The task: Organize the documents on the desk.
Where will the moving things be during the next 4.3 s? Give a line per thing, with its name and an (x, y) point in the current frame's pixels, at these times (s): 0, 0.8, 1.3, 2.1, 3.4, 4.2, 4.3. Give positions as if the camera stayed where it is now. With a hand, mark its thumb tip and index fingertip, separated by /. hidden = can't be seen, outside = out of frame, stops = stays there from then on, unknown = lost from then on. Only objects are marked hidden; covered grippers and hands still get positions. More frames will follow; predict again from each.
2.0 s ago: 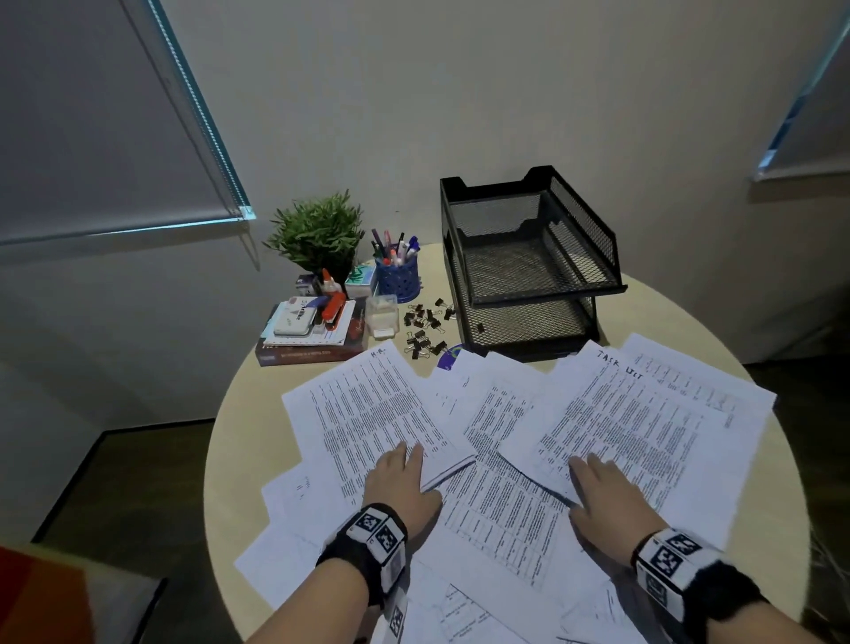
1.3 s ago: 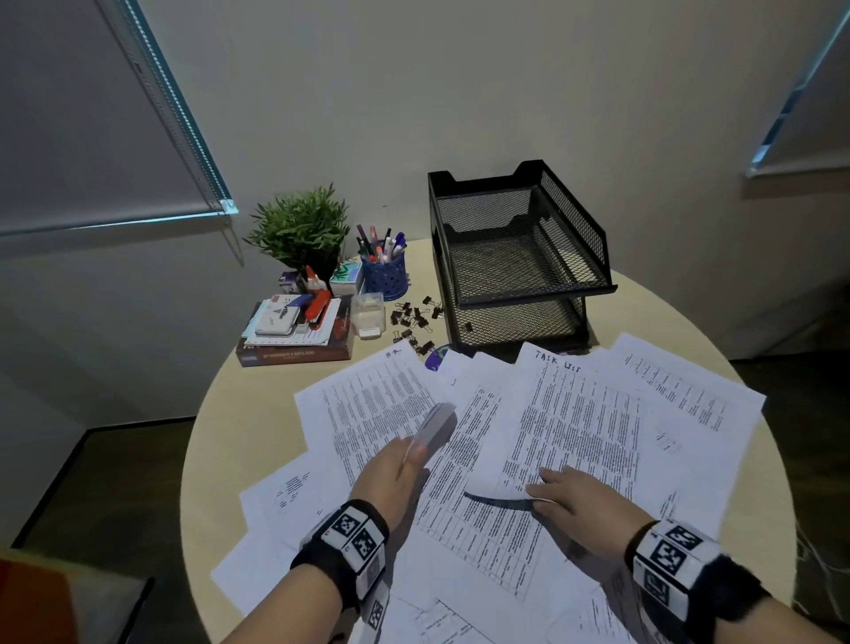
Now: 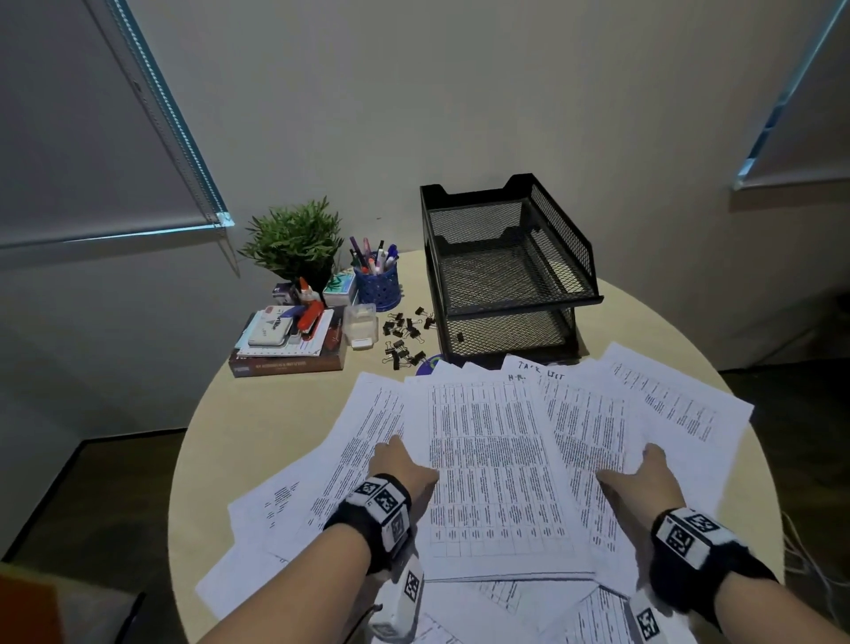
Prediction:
paper stack marked HR and Task List: (494, 471) (551, 502) (574, 487) (601, 506) (679, 495) (688, 478) (689, 471)
unlabeled stack of printed papers: (352, 458) (352, 458) (352, 458) (352, 458) (417, 475) (377, 447) (377, 447)
left hand: (437, 470)/(401, 446) (467, 480)/(454, 446) (446, 474)/(414, 445) (469, 491)/(447, 474) (458, 455)/(442, 431) (504, 409)/(502, 420) (503, 400)/(502, 401)
right hand: (599, 469)/(647, 445) (583, 477)/(593, 458) (621, 466)/(646, 455) (668, 519)/(666, 513) (747, 508)/(720, 487) (752, 481)/(728, 459) (751, 476)/(724, 452)

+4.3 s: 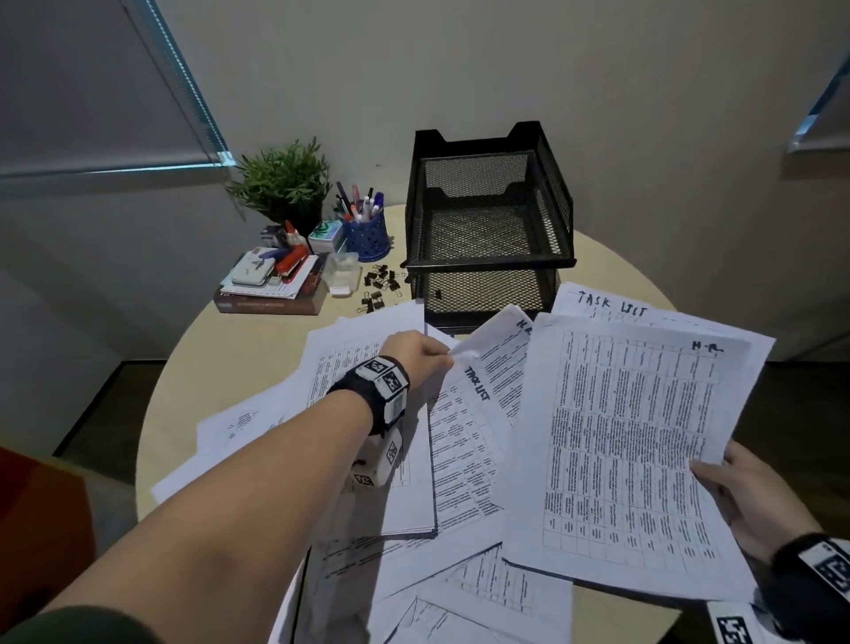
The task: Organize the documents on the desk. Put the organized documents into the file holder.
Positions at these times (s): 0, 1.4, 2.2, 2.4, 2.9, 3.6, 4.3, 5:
paper stack marked HR and Task List: (630, 449) (586, 443) (577, 468) (573, 469) (556, 466) (579, 357) (422, 221) (398, 316)
left hand: (450, 357)/(451, 358) (473, 319)/(474, 321) (450, 406)/(427, 394) (445, 402)/(429, 388) (483, 402)/(472, 404) (448, 344)/(467, 340) (342, 250)/(350, 218) (338, 288)/(340, 287)
right hand: (690, 461)/(671, 435) (648, 455)/(629, 434) (646, 470)/(644, 464) (641, 477)/(636, 473) (621, 481)/(618, 476) (659, 357)/(633, 326) (472, 259)/(492, 227) (430, 315)/(459, 295)

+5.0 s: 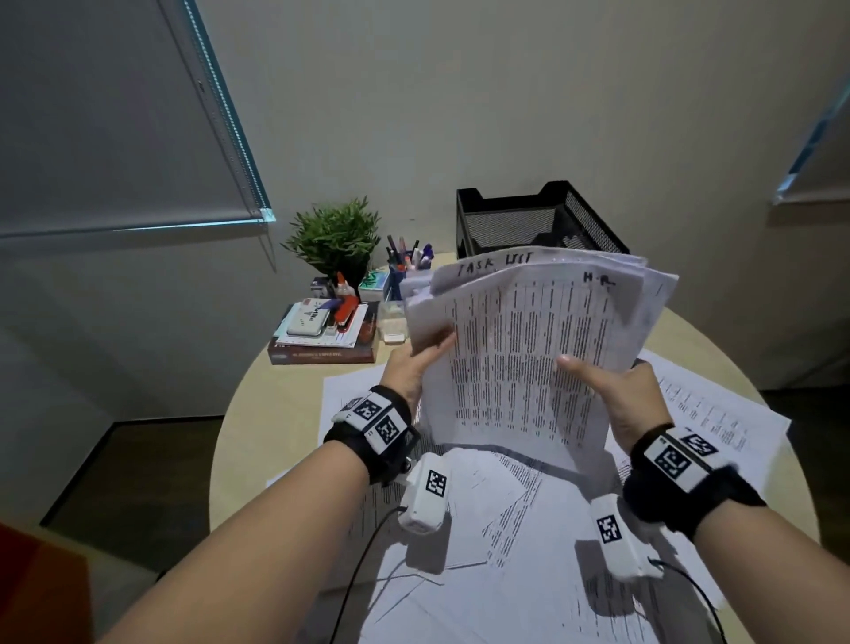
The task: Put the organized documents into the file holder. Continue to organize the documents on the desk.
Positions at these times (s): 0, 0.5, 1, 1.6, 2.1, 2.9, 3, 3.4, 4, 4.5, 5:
paper stack marked HR and Task List: (521, 359) (529, 378) (536, 379) (539, 378) (535, 376) (548, 365) (550, 350) (549, 259) (538, 255) stops
left hand: (465, 335)/(460, 334) (470, 287)/(458, 307) (495, 307)/(473, 306) (484, 366)/(478, 339) (497, 362)/(475, 336) (495, 397)/(481, 399) (498, 379)/(489, 381) (514, 298)/(509, 289) (484, 297)/(472, 291) (469, 384)/(462, 380) (483, 494)/(425, 449)
right hand: (560, 357)/(568, 337) (569, 332)/(581, 319) (569, 339)/(581, 326) (594, 357)/(585, 332) (568, 342)/(580, 324) (596, 371)/(594, 345) (597, 382)/(596, 354) (613, 292)/(604, 271) (600, 288)/(612, 286) (606, 346)/(607, 330) (582, 485)/(584, 464)

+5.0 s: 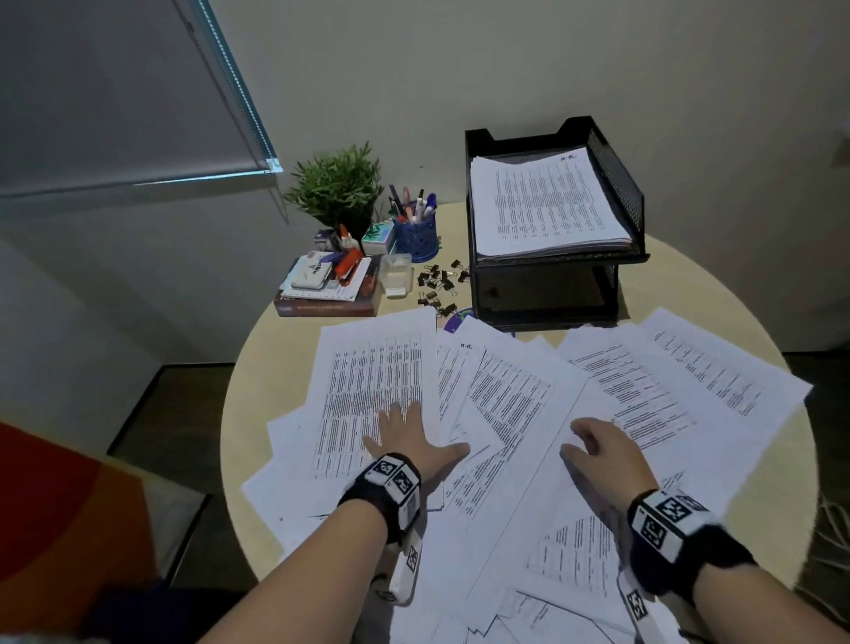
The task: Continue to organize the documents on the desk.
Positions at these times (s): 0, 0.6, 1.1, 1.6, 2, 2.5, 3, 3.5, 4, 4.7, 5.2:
unlabeled stack of printed papers: (372, 398) (367, 394) (456, 423) (516, 460) (521, 451) (518, 438) (535, 443) (545, 440) (613, 435) (633, 406) (624, 440)
printed sheet with small corner label: hidden hidden (338, 414) (338, 414) (354, 413) (374, 403) (427, 408) (440, 408) (407, 398) (449, 411) (449, 411)
left hand: (465, 446)/(415, 401) (427, 451)/(409, 451) (529, 482)/(523, 490) (382, 417)/(337, 392) (399, 431)/(383, 392) (437, 459)/(418, 403) (462, 445)/(450, 416) (468, 435)/(461, 423) (455, 427)/(449, 395) (498, 351)/(503, 357) (547, 415)/(524, 411)
right hand: (564, 442)/(571, 422) (551, 439)/(563, 427) (516, 437)/(523, 441) (569, 458)/(605, 455) (571, 448)/(614, 452) (562, 425)/(589, 422) (576, 414)/(588, 396) (579, 408)/(579, 399) (650, 403)/(647, 388) (667, 363)/(675, 352) (669, 381)/(678, 381)

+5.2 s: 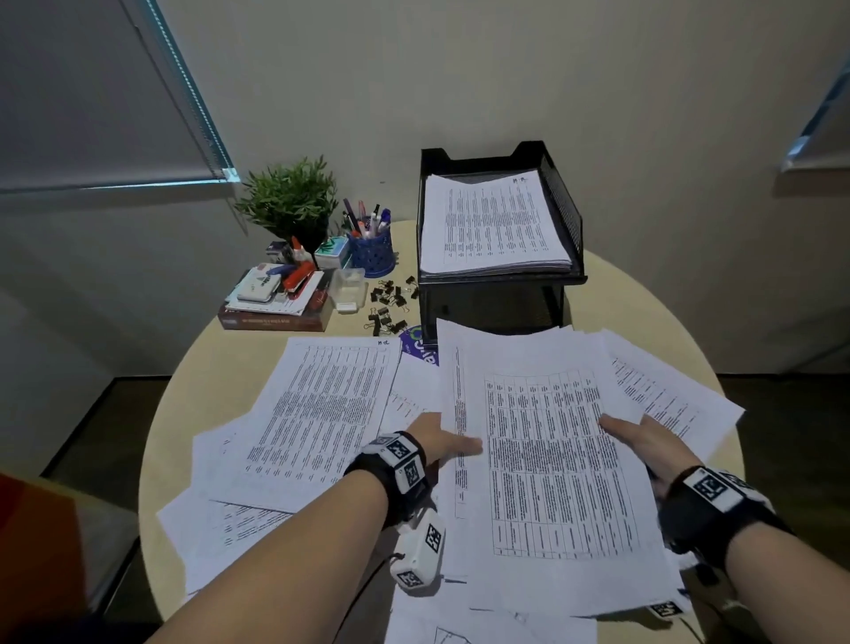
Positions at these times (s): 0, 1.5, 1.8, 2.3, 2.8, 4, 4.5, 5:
unlabeled stack of printed papers: (551, 465) (411, 448) (441, 467) (443, 470) (510, 485) (456, 465) (450, 454) (463, 467)
left hand: (482, 438)/(461, 432) (344, 437)/(334, 437) (372, 444)/(369, 447) (410, 445)/(401, 454) (435, 453)/(411, 451) (392, 441)/(382, 439) (386, 434)/(369, 422) (399, 427)/(392, 425)
right hand: (601, 404)/(614, 403) (687, 355)/(680, 348) (687, 318)/(686, 302) (635, 366)/(621, 359) (575, 450)/(575, 432) (597, 440)/(600, 444) (718, 440)/(711, 439) (730, 401)/(716, 392)

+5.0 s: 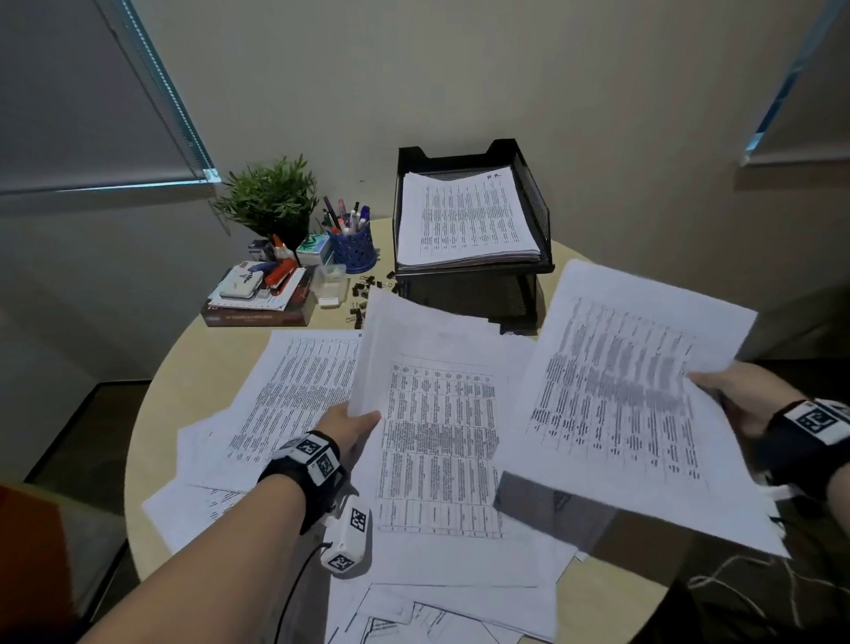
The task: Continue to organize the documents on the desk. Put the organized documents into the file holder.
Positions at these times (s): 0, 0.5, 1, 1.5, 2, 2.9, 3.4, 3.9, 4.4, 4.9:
unlabeled stack of printed papers: (441, 449) (495, 455) (498, 402) (483, 278) (468, 281) (472, 333) (475, 322) (480, 325) (482, 338) (493, 427)
left hand: (379, 412)/(372, 411) (427, 421)/(408, 429) (425, 431)/(419, 415) (417, 314)/(399, 278) (411, 264)/(402, 245) (427, 329)/(414, 307) (423, 310)/(396, 317) (433, 341)/(418, 319) (445, 366)/(419, 372) (434, 520)/(419, 490)
right hand: (686, 377)/(675, 369) (547, 423)/(558, 408) (543, 409)/(534, 414) (523, 304)/(558, 315) (534, 270)/(546, 255) (584, 238)/(561, 268) (548, 267)/(580, 236) (524, 328)/(537, 298) (517, 349)/(534, 352) (514, 408)/(559, 407)

